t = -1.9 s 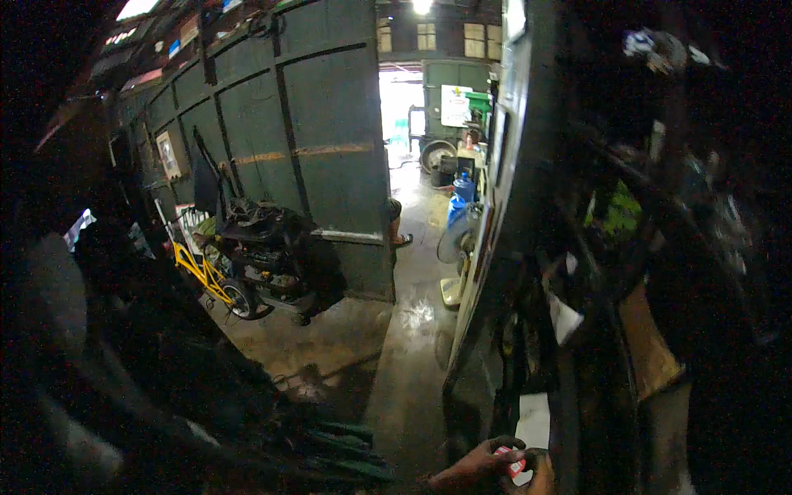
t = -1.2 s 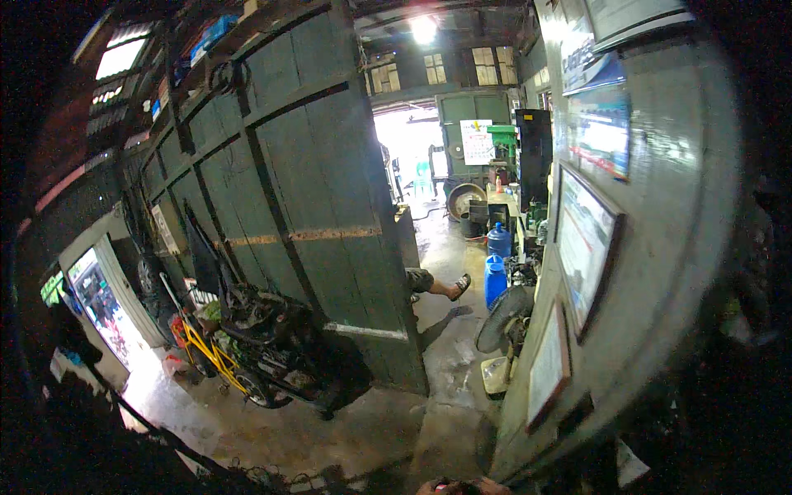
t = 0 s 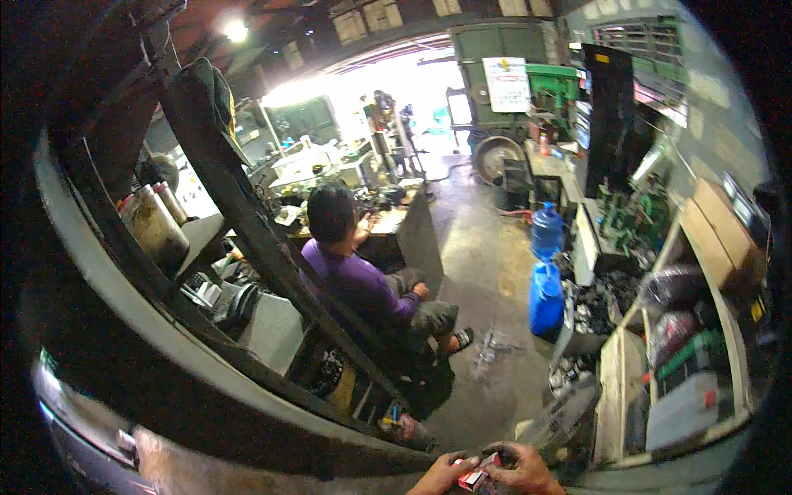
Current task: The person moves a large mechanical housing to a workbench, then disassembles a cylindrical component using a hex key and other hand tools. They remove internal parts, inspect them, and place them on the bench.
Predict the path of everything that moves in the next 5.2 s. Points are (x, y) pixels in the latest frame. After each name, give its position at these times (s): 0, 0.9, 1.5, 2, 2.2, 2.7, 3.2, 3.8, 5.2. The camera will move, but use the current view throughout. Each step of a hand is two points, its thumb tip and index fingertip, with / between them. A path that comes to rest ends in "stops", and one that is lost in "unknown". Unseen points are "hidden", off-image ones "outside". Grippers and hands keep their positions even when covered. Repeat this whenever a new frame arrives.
small red and white box: (479, 473) (505, 273) (485, 187) (474, 155) (465, 145) (452, 131) (446, 125) (432, 112) (376, 119)
left hand: (472, 460)/(473, 457) (501, 265)/(503, 267) (482, 184)/(485, 188) (471, 156)/(473, 162) (463, 147)/(463, 150) (449, 127)/(450, 132) (447, 127)/(447, 133) (433, 113)/(434, 116) (376, 117)/(375, 119)
right hand: (486, 467)/(484, 451) (504, 260)/(502, 264) (489, 185)/(490, 184) (477, 152)/(476, 152) (468, 139)/(468, 139) (454, 130)/(456, 131) (445, 117)/(447, 118) (432, 110)/(433, 110) (376, 117)/(376, 119)

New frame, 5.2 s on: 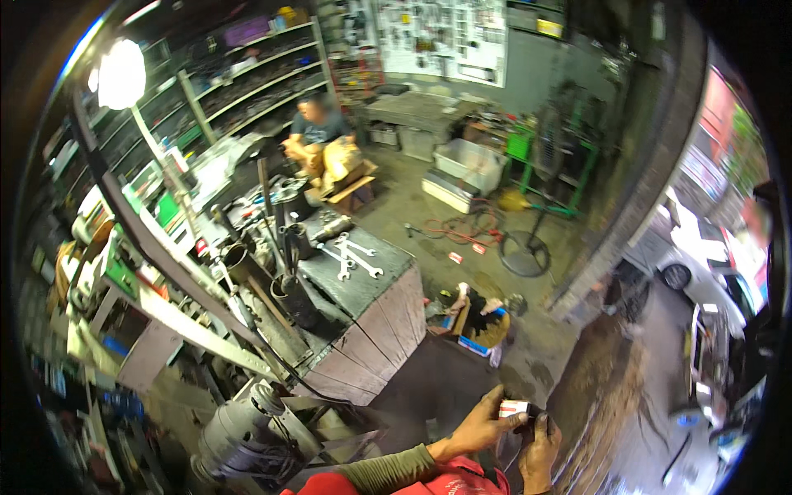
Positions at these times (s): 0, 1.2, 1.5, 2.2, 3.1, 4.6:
small red and white box: (514, 410) (341, 251) (333, 271) (329, 249) (352, 257) (315, 283)
small metal part: hidden (401, 260) (384, 257) (372, 258) hidden hidden
left hand: (523, 415)/(521, 403) (334, 271)/(334, 269) (332, 288)/(329, 291) (326, 271)/(324, 274) (355, 278)/(346, 281) (424, 423)/(411, 433)
right hand: (540, 414)/(531, 410) (398, 243)/(385, 255) (379, 262)/(382, 263) (379, 262)/(365, 250) (366, 275)/(361, 273) (400, 386)/(392, 386)

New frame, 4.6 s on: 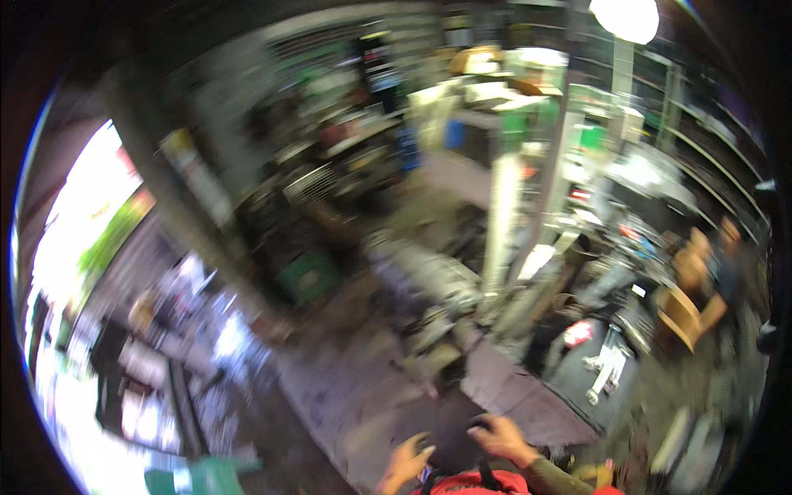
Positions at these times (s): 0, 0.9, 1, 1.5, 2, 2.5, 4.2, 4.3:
grey bench grinder on stand: (423, 278) (423, 278) (423, 278) (423, 278) (424, 280) (438, 290) (323, 290) (322, 292)
left hand: (432, 447)/(424, 433) (488, 390)/(484, 383) (466, 370)/(465, 366) (390, 264)/(397, 278) (401, 251)/(411, 264) (398, 241)/(409, 256) (279, 283)/(292, 288) (283, 275)/(296, 277)
right hand: (474, 430)/(475, 422) (525, 444)/(525, 438) (524, 429)/(522, 425) (492, 311)/(501, 301) (491, 290)/(485, 293) (482, 293)/(471, 297) (389, 294)/(386, 294) (396, 300)/(390, 300)

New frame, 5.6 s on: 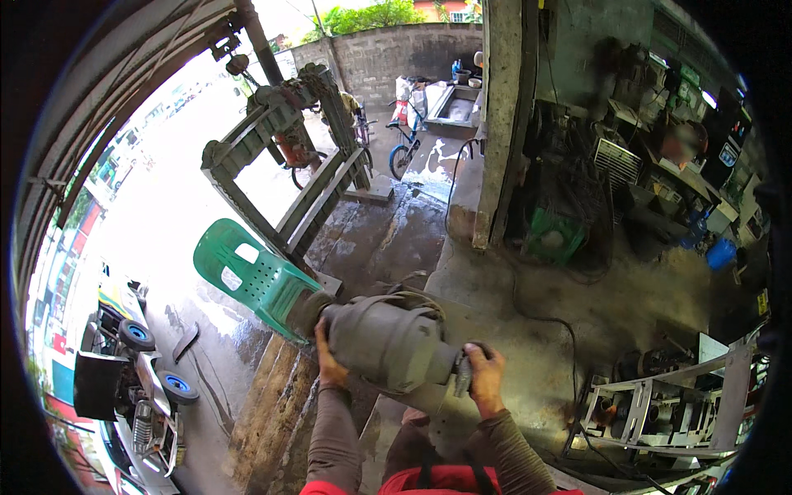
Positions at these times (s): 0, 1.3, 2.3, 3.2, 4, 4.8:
grey bench grinder on stand: (386, 345) (417, 347) (413, 224) (373, 181) (395, 130) (397, 123)
left hand: (319, 329)/(332, 314) (384, 408)/(372, 422) (373, 276)/(377, 285) (349, 163)/(356, 172) (395, 150)/(388, 152) (382, 115)/(390, 120)
right hand: (469, 348)/(466, 346) (391, 286)/(395, 293) (447, 225)/(446, 232) (415, 179)/(413, 183) (472, 164)/(468, 170) (433, 127)/(432, 130)

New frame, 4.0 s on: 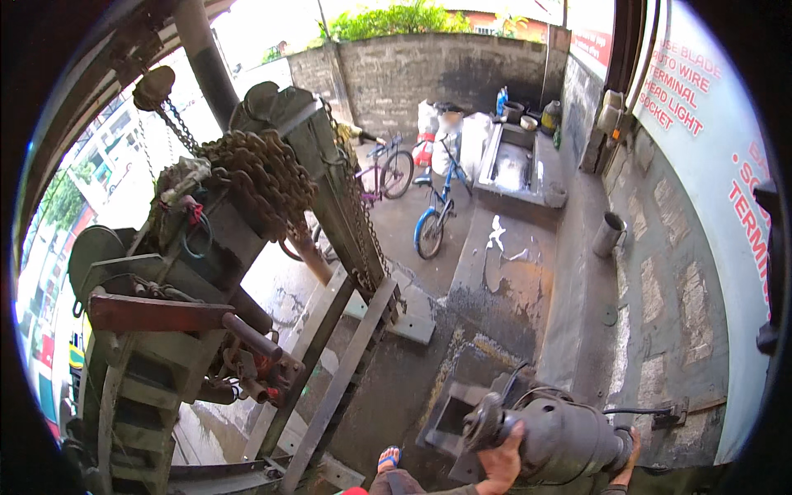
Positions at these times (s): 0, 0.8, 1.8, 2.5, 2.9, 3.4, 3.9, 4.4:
grey bench grinder on stand: (559, 439) (507, 295) (564, 195) (566, 183) (557, 176) (567, 172) stops
left hand: (518, 424)/(495, 408) (461, 247)/(476, 256) (551, 180)/(546, 186) (530, 170)/(520, 175) (519, 165)/(516, 173) (514, 220)/(520, 234) (596, 316)/(595, 318) (531, 228)/(525, 228)
right hand: (634, 429)/(619, 426) (585, 324)/(580, 329) (624, 264)/(616, 268) (612, 191)/(605, 195) (607, 193)/(603, 197) (626, 237)/(617, 248) (467, 466)/(460, 475) (533, 462)/(527, 468)

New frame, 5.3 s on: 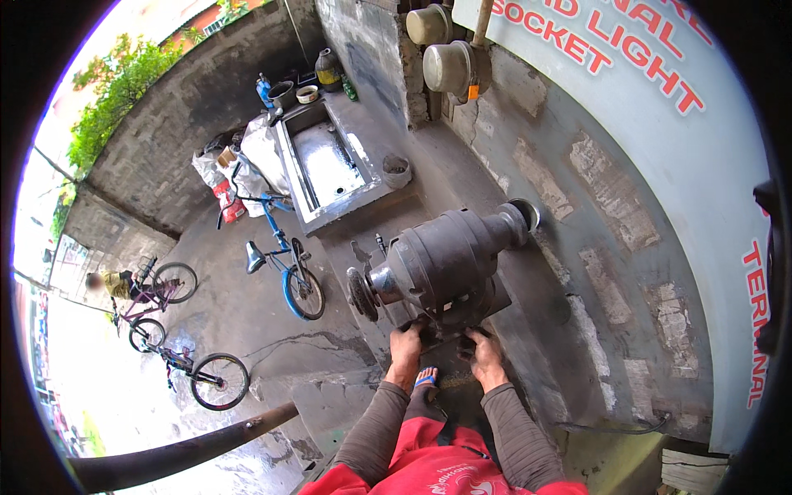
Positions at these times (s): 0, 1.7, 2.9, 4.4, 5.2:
grinder power cord: (443, 334) (422, 353) (575, 469) (588, 431) hidden
left hand: (421, 322)/(426, 317) (481, 430)/(491, 420) (549, 469)/(545, 460) (475, 407)/(472, 404) unknown
right hand: (467, 328)/(464, 326) (451, 386)/(450, 386) (623, 448)/(617, 446) (630, 416)/(624, 415) outside

